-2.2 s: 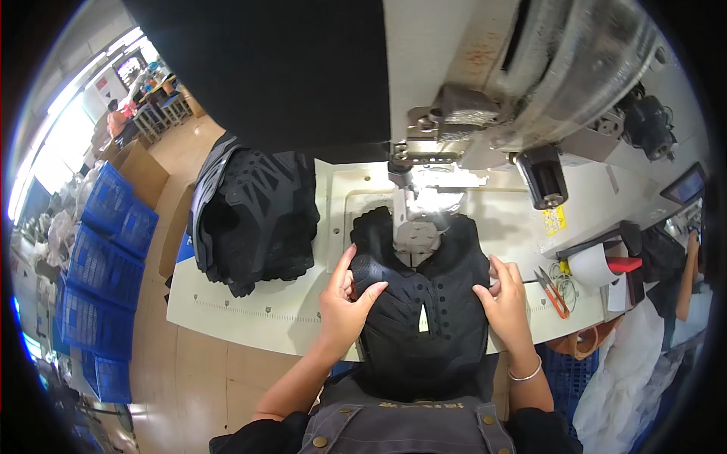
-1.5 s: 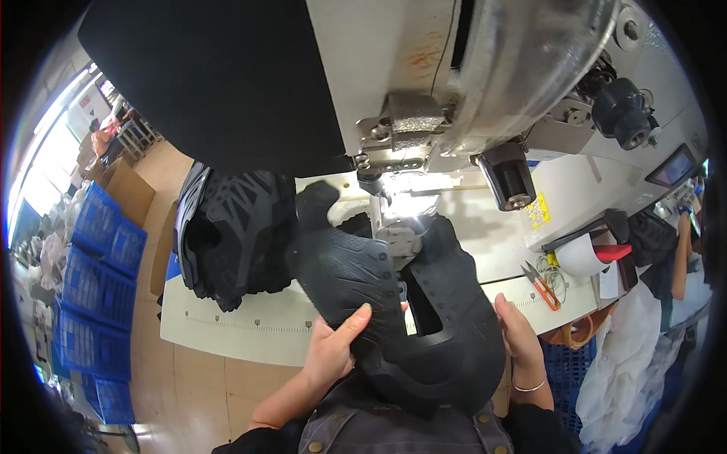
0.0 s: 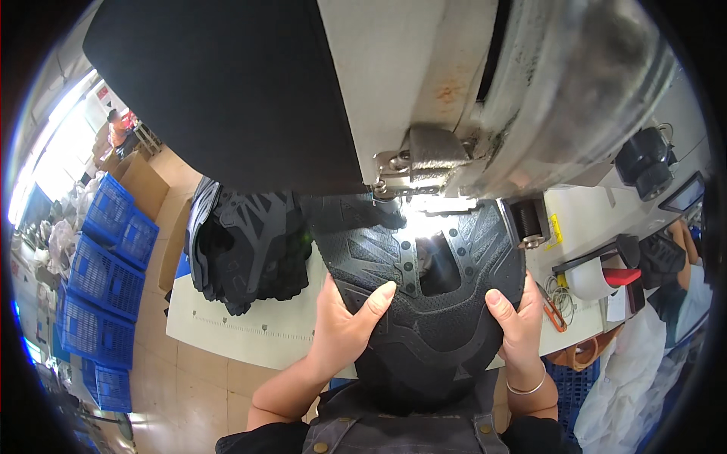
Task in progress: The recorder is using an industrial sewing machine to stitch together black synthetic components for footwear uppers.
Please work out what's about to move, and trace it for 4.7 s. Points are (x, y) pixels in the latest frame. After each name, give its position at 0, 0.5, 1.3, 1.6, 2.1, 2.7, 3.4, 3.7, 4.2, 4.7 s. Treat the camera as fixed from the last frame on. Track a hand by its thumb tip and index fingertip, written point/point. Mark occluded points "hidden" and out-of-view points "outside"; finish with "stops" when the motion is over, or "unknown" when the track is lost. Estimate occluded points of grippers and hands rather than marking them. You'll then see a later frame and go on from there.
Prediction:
black shoe upper: (423, 284) (428, 267) (431, 244) (428, 244) (431, 248) (413, 259) (425, 254) (428, 258) (420, 262) (424, 264)
left hand: (388, 283)/(377, 257) (385, 252)/(376, 222) (381, 234)/(377, 210) (382, 292)/(379, 264) (447, 313)/(449, 299) (399, 266)/(402, 263) (393, 245)/(393, 240) (383, 228)/(384, 213) (407, 266)/(414, 284) (405, 269)/(410, 286)
right hand: (493, 289)/(494, 259) (490, 262)/(488, 240) (480, 237)/(477, 219) (471, 254)/(465, 231) (454, 286)/(445, 287) (492, 252)/(491, 223) (504, 229)/(501, 199) (497, 252)/(493, 223) (497, 224)/(501, 204) (514, 202)/(500, 194)

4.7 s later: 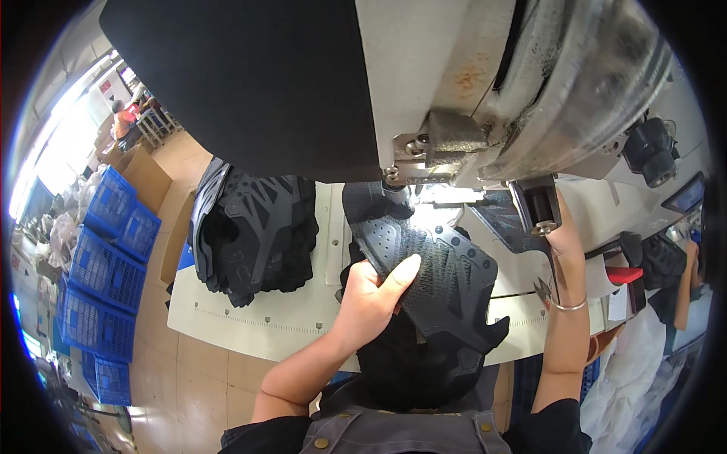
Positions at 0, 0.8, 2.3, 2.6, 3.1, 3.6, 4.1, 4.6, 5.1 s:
black shoe upper: (429, 259) (431, 265) (244, 208) (246, 199) (248, 216) stops
black shoe upper: (418, 363) (418, 363) (418, 363) (418, 363) (415, 321) (430, 325) (423, 294) (432, 283) (430, 276)
left hand: (412, 261)/(417, 278) (360, 274)/(369, 275) (196, 210)/(196, 202) (188, 204)/(174, 192) (408, 339)/(375, 280) (394, 338)/(391, 355) (372, 275)/(399, 260) (384, 264)/(408, 250) (395, 278)/(398, 254)
right hand: (520, 197)/(506, 189) (515, 263)/(510, 247) (479, 231)/(474, 222) (478, 285)/(485, 262) (503, 271)/(504, 260) (498, 288)/(485, 261) (511, 257)/(504, 237) (500, 246)/(489, 235) (491, 284)/(493, 257)

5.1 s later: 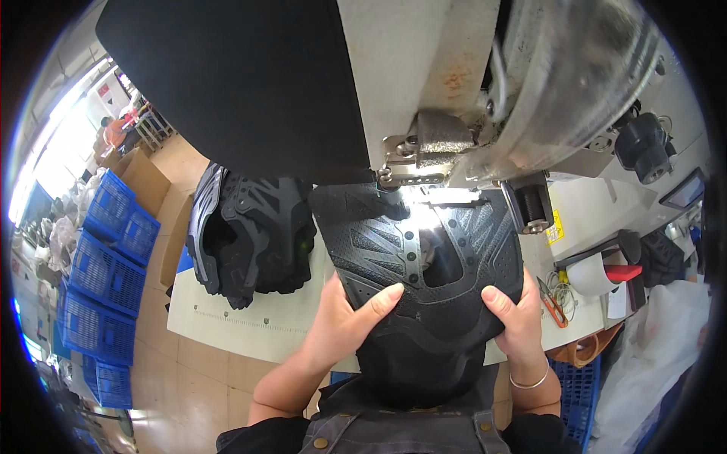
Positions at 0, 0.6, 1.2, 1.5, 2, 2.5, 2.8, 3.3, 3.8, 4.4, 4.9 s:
black shoe upper: (426, 278) (432, 252) (432, 246) (430, 246) (412, 251) (428, 256) (427, 252) (427, 250) (421, 263) (421, 265) (422, 241)
left hand: (392, 279)/(395, 256) (394, 240)/(387, 210) (379, 250)/(385, 242) (403, 307)/(412, 296) (406, 254)/(410, 243) (402, 245)/(404, 230) (399, 241)/(390, 203) (393, 236)/(401, 243) (433, 305)/(439, 304) (368, 285)/(374, 281) (366, 230)/(370, 231)
right hand: (489, 285)/(490, 257) (485, 248)/(481, 230) (467, 255)/(457, 246) (449, 275)/(444, 271) (486, 309)/(482, 297) (501, 224)/(497, 204) (498, 222)/(495, 202) (497, 230)/(492, 212) (484, 278)/(478, 256) (494, 272)/(489, 252) (503, 231)/(496, 221)

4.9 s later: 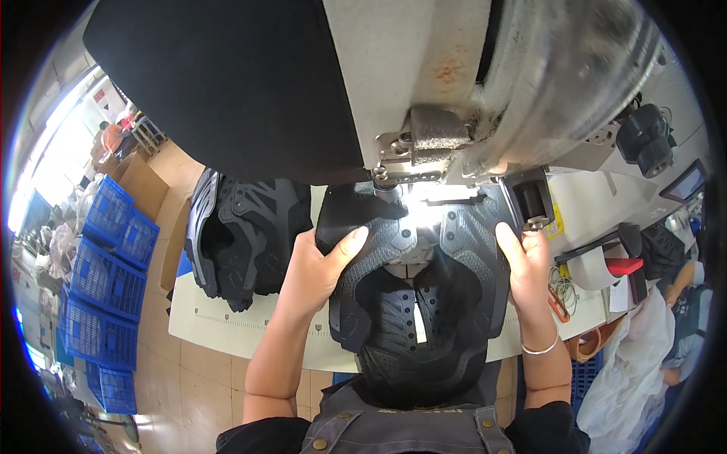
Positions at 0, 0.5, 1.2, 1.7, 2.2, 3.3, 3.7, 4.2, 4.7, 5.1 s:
black shoe upper: (420, 238) (416, 223) (236, 205) (254, 228) stops
black shoe upper: (420, 335) (420, 335) (420, 335) (420, 335) (431, 323) (422, 316) (424, 307) (401, 300) (394, 286) (396, 284)
white plastic bag: (630, 361) (630, 361) (630, 361) (630, 361) (630, 361) (664, 338) (657, 321) (641, 335) (649, 327) (629, 335)
left hand: (363, 229)/(368, 230) (358, 199)/(364, 209) (188, 229)/(189, 242) (343, 322)/(329, 282) (366, 320)/(346, 267) (367, 306)/(336, 259) (381, 303)/(341, 262) (359, 299)/(326, 262) stops
right hand: (501, 227)/(494, 216) (495, 197)/(489, 181) (472, 286)/(484, 256) (460, 272)/(472, 256) (455, 268)/(463, 246) (664, 319)/(685, 320) (613, 339)/(614, 332) (587, 345)/(583, 348) (632, 335)/(644, 327) (593, 345)/(596, 337)

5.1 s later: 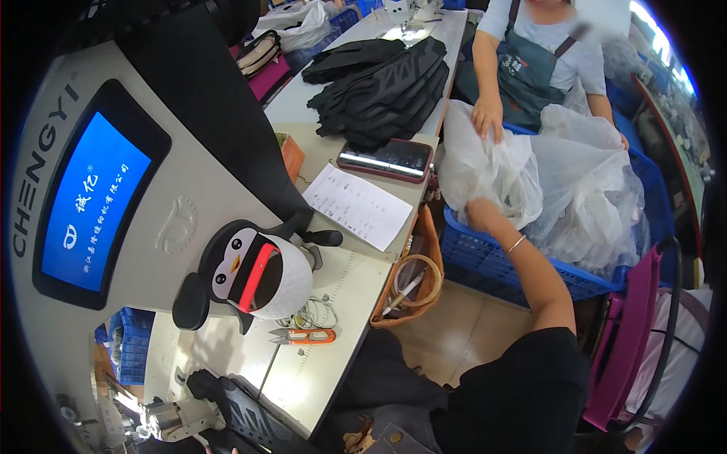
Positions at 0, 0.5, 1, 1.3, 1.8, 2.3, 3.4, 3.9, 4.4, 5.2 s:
black shoe upper: (239, 422) (252, 429) (255, 434) (254, 449) (236, 433) (252, 438) (209, 451) (193, 448) (189, 445) (180, 439)
white plastic bag: (491, 170) (499, 183) (446, 261) (446, 261) hidden hidden hidden hidden hidden hidden
left hand: (235, 448)/(207, 445) (227, 447)/(212, 443) outside/(232, 441) outside/(229, 445) outside/(234, 448) outside/(222, 450) outside/(184, 450) (176, 451)/(168, 438) outside/(175, 442) (174, 443)/(158, 430)
right hand: (473, 217)/(469, 206) (476, 214)/(475, 212) (347, 382)/(334, 380) (291, 423)/(304, 422) (258, 427)/(241, 397) (273, 418)/(246, 390) (222, 419)/(210, 396) (197, 408)/(185, 391) (201, 426)/(189, 401) (187, 413)/(177, 393)

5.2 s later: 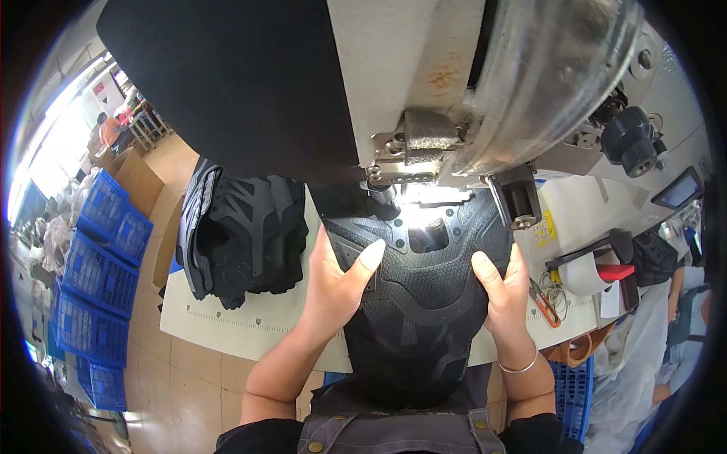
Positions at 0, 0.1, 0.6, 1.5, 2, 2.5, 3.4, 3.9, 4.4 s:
black shoe upper: (423, 259) (423, 251) (419, 242) (418, 242) (411, 251) (414, 253) (421, 257) (409, 264) (419, 275)
left hand: (379, 246)/(365, 209) (378, 238)/(367, 203) (372, 208)/(368, 180) (374, 314)/(389, 290) (407, 268)/(413, 269) (398, 257)/(399, 255) (381, 236)/(390, 247) (388, 286)/(392, 270) (365, 299)/(368, 293)
right hand: (479, 256)/(478, 230) (478, 248)/(476, 223) (470, 229)/(469, 212) (449, 264)/(442, 267) (416, 324)/(415, 329) (491, 226)/(486, 209) (486, 247)/(486, 230) (488, 252)/(500, 221) (479, 324)/(484, 296)

